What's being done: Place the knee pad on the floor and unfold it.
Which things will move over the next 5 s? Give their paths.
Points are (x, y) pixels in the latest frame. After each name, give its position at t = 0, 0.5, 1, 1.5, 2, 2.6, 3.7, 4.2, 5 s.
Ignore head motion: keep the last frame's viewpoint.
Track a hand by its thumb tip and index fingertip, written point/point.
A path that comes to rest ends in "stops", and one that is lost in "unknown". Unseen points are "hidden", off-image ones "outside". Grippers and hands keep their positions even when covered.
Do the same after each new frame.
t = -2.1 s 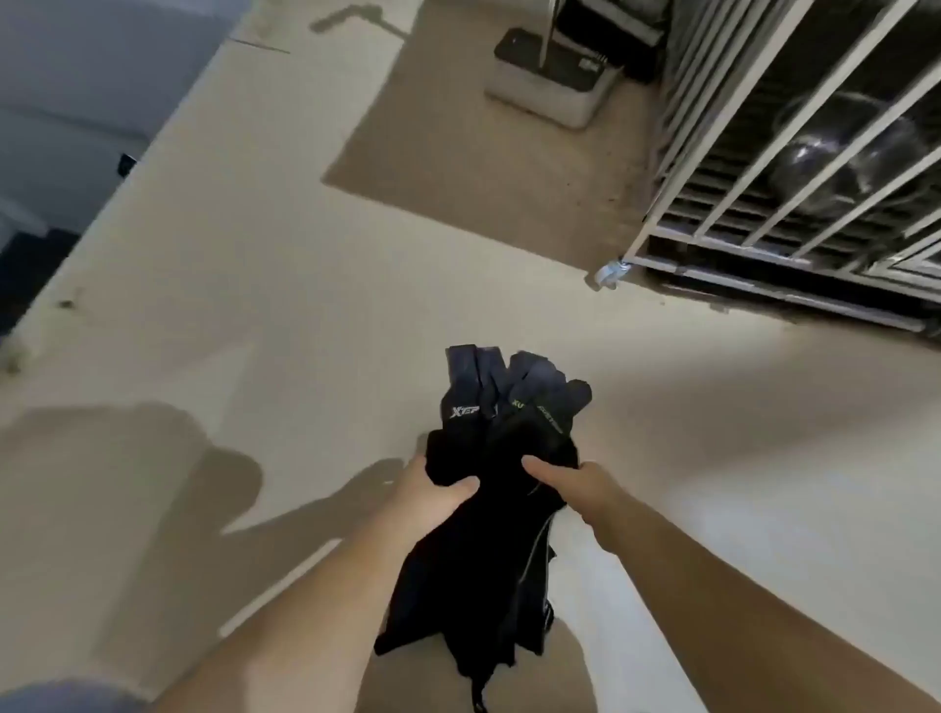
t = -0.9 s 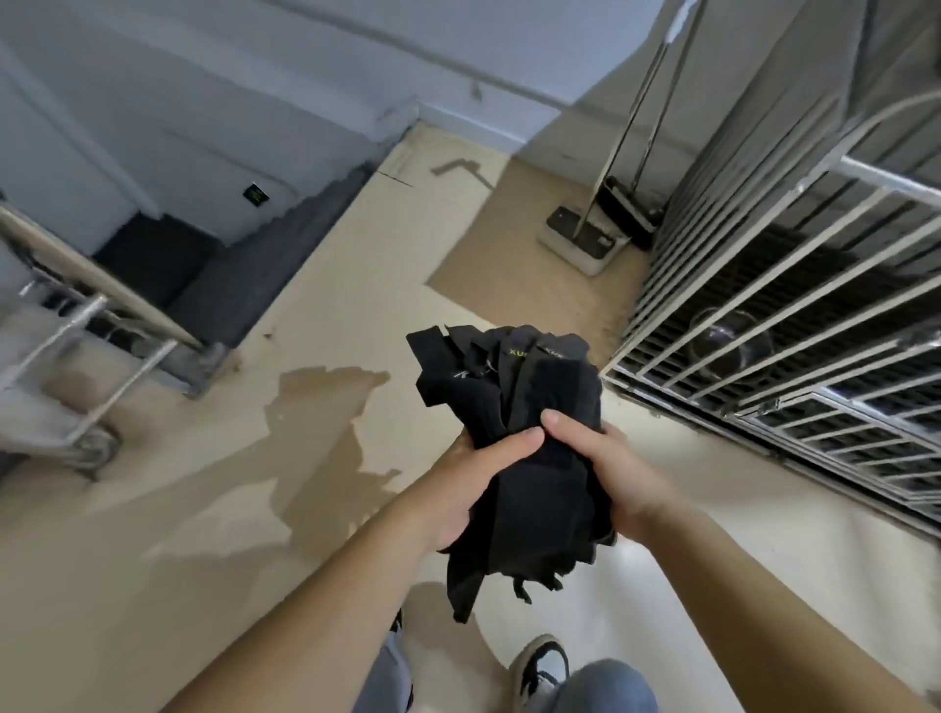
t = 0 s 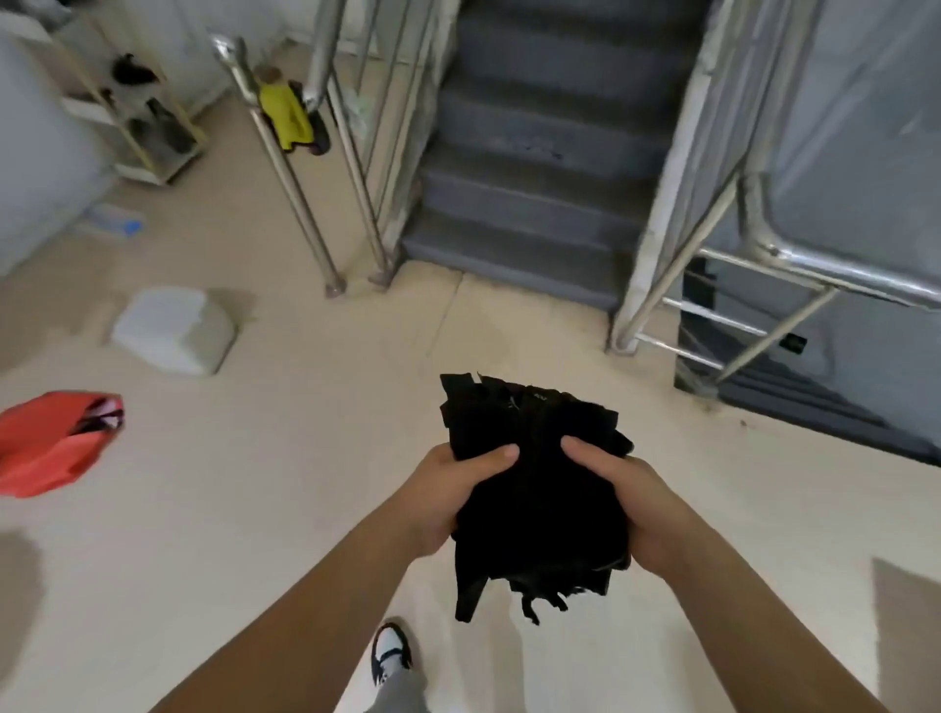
bundle of black knee pads: (537, 492) (163, 334) outside outside outside outside (22, 293) (10, 314) (29, 329)
left hand: (519, 452)/(521, 446) (157, 316)/(189, 324) (10, 193)/(11, 199) outside outside outside (21, 295)/(26, 301) (9, 320)/outside (6, 333)/outside
right hand: (564, 442)/(551, 448) (193, 293)/(209, 309) (40, 183)/(39, 201) outside outside outside (21, 290)/(31, 303) outside/(16, 318) (37, 315)/(46, 318)

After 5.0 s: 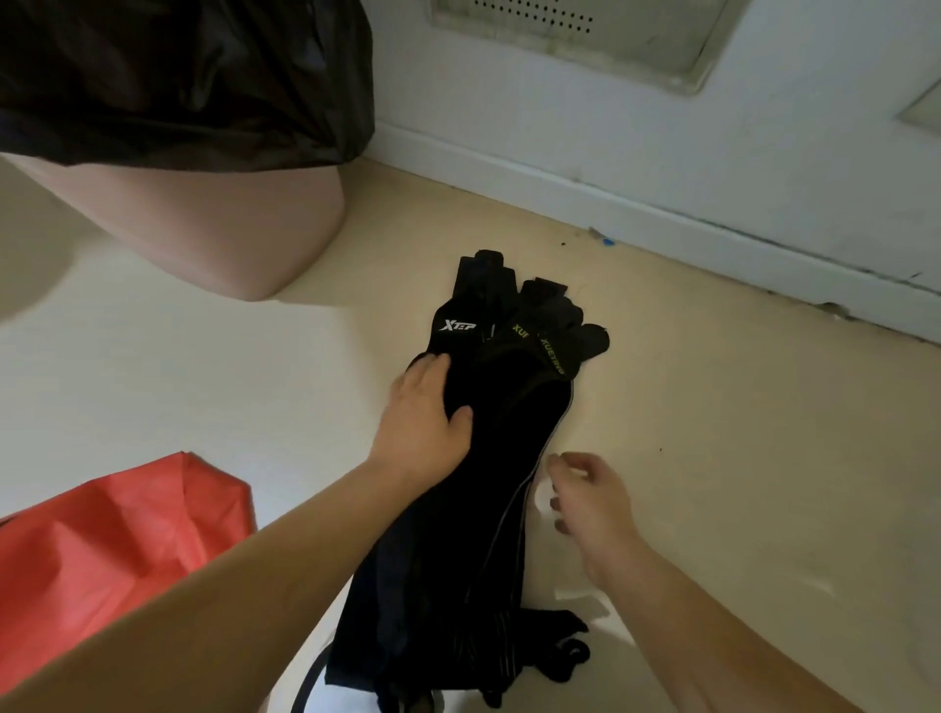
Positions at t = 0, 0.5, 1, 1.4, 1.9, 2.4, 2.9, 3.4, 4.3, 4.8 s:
bundle of black knee pads: (468, 507) (472, 508) (491, 502) (491, 502) (480, 520) (477, 590) (457, 552) (471, 556) stops
black knee pad with yellow XUEYING logo: (537, 397) (552, 413) (608, 493) (606, 528) (632, 508) (652, 519) (731, 546) (930, 493) hidden hidden
black knee pad with yellow XUEYING logo: hidden hidden (524, 416) (524, 416) (529, 431) (565, 505) (573, 479) (810, 513) hidden hidden
left hand: (467, 406)/(439, 349) (535, 407)/(512, 373) (506, 420)/(493, 394) (531, 395)/(490, 349) (582, 375)/(563, 353) (584, 451)/(608, 452) (529, 392)/(547, 362) (771, 242)/(763, 479) unknown
right hand: (554, 455)/(553, 461) (567, 408)/(547, 429) (647, 431)/(656, 434) (635, 469)/(627, 458) (661, 434)/(640, 435) (654, 414)/(618, 420) (765, 495)/(693, 392) outside unknown

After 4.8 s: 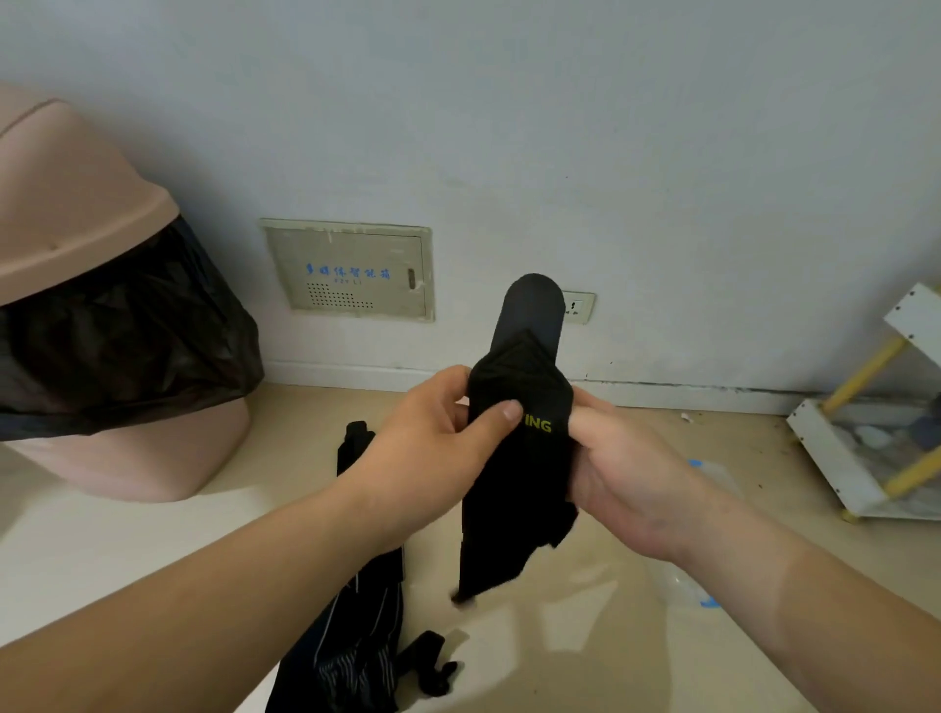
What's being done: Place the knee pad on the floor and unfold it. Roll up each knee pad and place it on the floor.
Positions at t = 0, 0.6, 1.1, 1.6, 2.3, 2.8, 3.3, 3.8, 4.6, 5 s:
black knee pad with yellow XUEYING logo: (541, 492) (533, 487) (530, 489) (542, 485) (554, 485) (629, 521) (567, 572) (591, 547) (605, 524) (605, 524)
black knee pad with yellow XUEYING logo: (512, 478) (527, 472) (518, 474) (537, 477) (556, 486) (629, 521) (567, 571) (591, 547) (605, 524) (605, 524)
left hand: (509, 404)/(514, 400) (501, 389)/(495, 401) (493, 385)/(494, 400) (510, 392)/(482, 389) (548, 467)/(547, 475) (645, 549)/(645, 534) (557, 553)/(560, 548) (592, 597)/(560, 581) (567, 595)/(562, 606) (440, 508)/(437, 511)
right hand: (534, 408)/(501, 394) (561, 381)/(505, 394) (567, 371)/(502, 390) (550, 377)/(517, 388) (646, 338)/(607, 342) (646, 463)/(633, 435) (600, 491)/(587, 478) (590, 525)/(589, 501) (580, 559)/(577, 551) (461, 495)/(456, 507)

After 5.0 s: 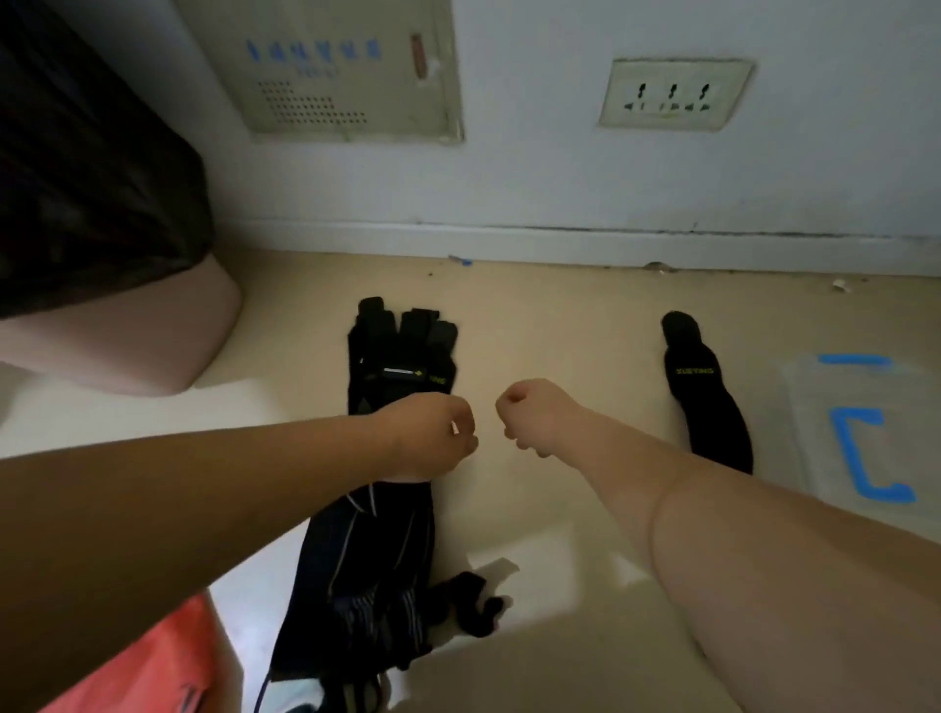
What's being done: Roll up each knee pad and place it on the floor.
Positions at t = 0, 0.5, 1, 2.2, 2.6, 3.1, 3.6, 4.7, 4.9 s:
pair of black knee pads with grey edging: (379, 529) (387, 507) (390, 497) (299, 463) (294, 622) (391, 658) hidden (496, 706) hidden
left hand: (476, 431)/(473, 430) (338, 457)/(322, 461) (353, 463)/(350, 464) (218, 327)/(259, 354) (163, 464)/(206, 365) (138, 374)/(127, 276) unknown
right hand: (509, 407)/(502, 423) (425, 427)/(419, 442) (398, 437)/(408, 436) (288, 339)/(285, 336) (234, 416)/(205, 387) (437, 280)/(356, 257) unknown

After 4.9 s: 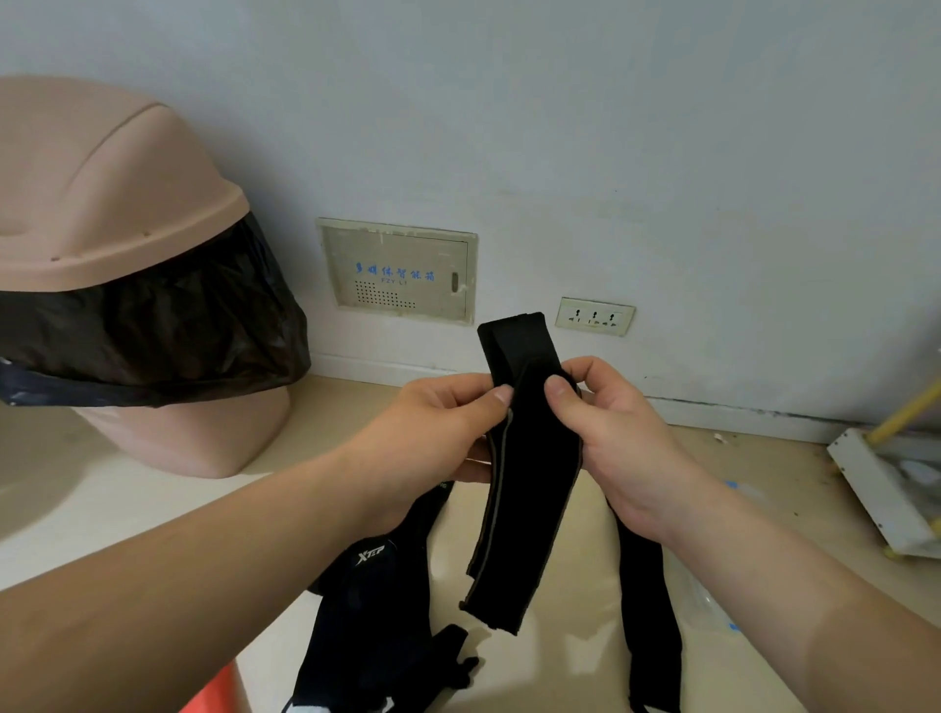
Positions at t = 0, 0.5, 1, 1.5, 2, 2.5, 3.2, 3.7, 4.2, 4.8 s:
pair of black knee pads with grey edging: (525, 470) (523, 465) (509, 486) (556, 451) (562, 498) (624, 518) (582, 520) (582, 552) (588, 565) (557, 521)
left hand: (506, 394)/(535, 405) (499, 394)/(532, 411) (514, 384)/(534, 419) (541, 467)/(553, 465) (554, 442)/(570, 432) (623, 498)/(626, 490) (577, 589)/(586, 576) (576, 624)/(557, 579) (548, 611)/(544, 586) (353, 574)/(360, 563)
right hand: (544, 381)/(540, 388) (533, 394)/(527, 372) (526, 400)/(513, 397) (610, 357)/(591, 355) (558, 405)/(538, 403) (624, 436)/(626, 432) (600, 467)/(606, 444) (582, 524)/(587, 503) (581, 590)/(573, 537) (385, 526)/(389, 522)

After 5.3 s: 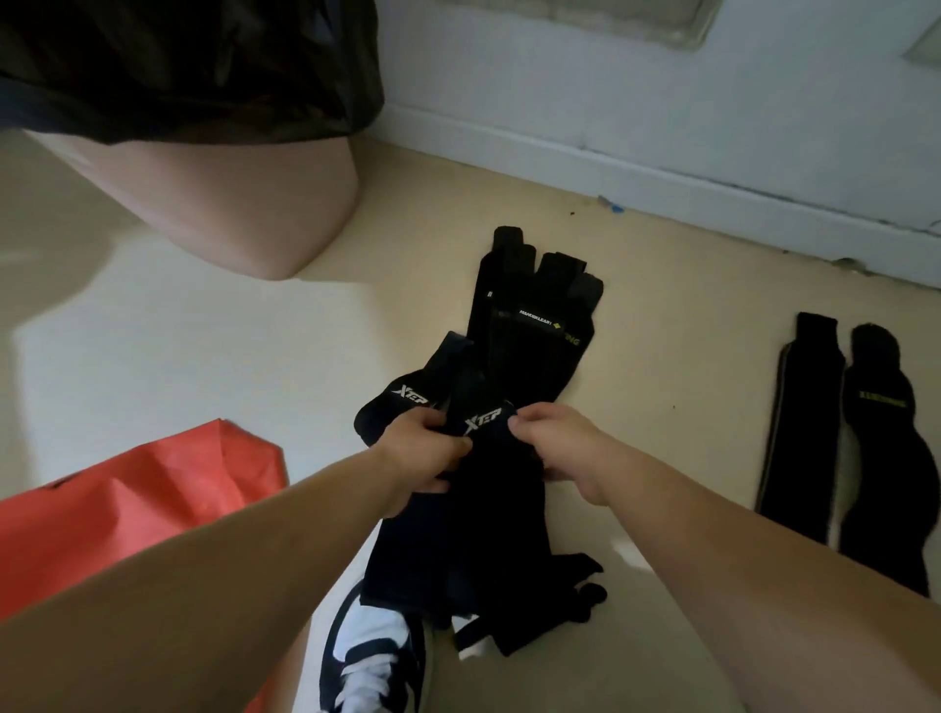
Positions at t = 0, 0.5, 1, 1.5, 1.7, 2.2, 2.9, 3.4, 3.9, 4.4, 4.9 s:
black knee pad with white XTEP logo: (394, 419) (431, 432) (450, 449) (441, 409) (472, 393) hidden outside hidden hidden hidden hidden
black knee pad with white XTEP logo: (493, 478) (519, 466) (535, 456) (540, 445) (601, 446) outside hidden hidden hidden hidden hidden
left hand: (471, 444)/(447, 419) (408, 390)/(411, 362) (463, 393)/(452, 403) (451, 316)/(460, 326) (558, 263)/(556, 268) unknown
right hand: (506, 420)/(505, 421) (507, 424)/(503, 406) (541, 413)/(525, 396) (543, 338)/(531, 351) (611, 280)/(595, 310) unknown

